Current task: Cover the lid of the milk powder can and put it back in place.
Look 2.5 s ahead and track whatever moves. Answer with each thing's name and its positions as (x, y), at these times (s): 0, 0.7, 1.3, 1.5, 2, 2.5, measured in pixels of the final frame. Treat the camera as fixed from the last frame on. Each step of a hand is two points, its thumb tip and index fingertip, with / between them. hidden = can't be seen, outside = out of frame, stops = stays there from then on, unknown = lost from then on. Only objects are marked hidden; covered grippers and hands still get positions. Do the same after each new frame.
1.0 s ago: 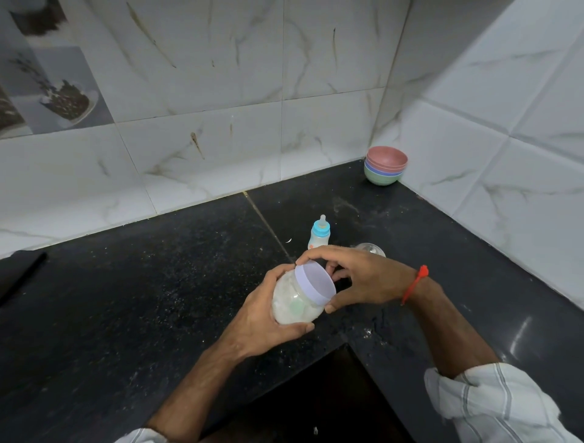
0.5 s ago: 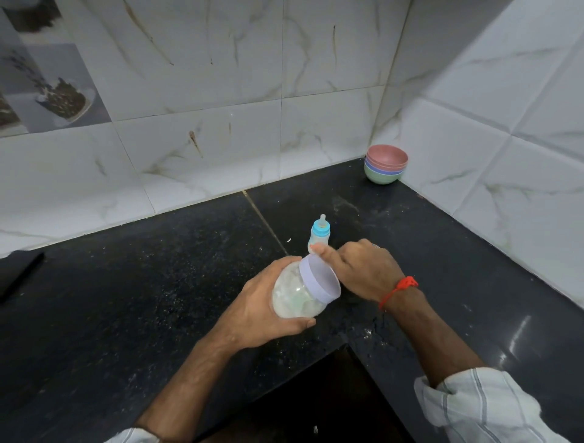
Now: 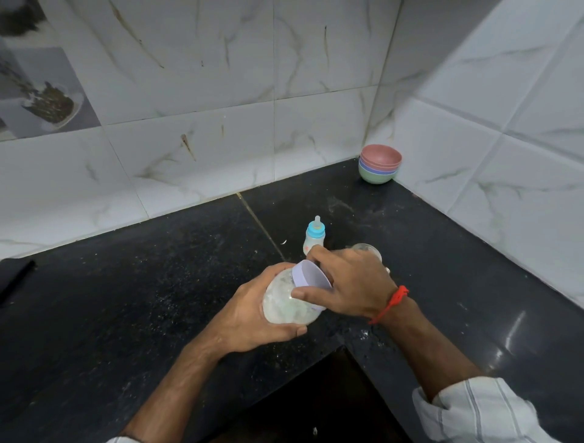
clear milk powder jar: (288, 301) (288, 329) (306, 315) (305, 313) (288, 283) (268, 250)
lavender jar lid: (311, 279) (318, 306) (332, 299) (328, 295) (295, 259) (262, 234)
left hand: (303, 329)/(298, 266) (296, 341)/(311, 288) (317, 344)/(322, 273) (322, 345)/(318, 265) (306, 299)/(281, 244) (281, 257)/(249, 230)
right hand: (296, 292)/(309, 258) (300, 317)/(290, 270) (324, 305)/(305, 268) (319, 299)/(305, 265) (323, 253)/(322, 244) (333, 274)/(333, 270)

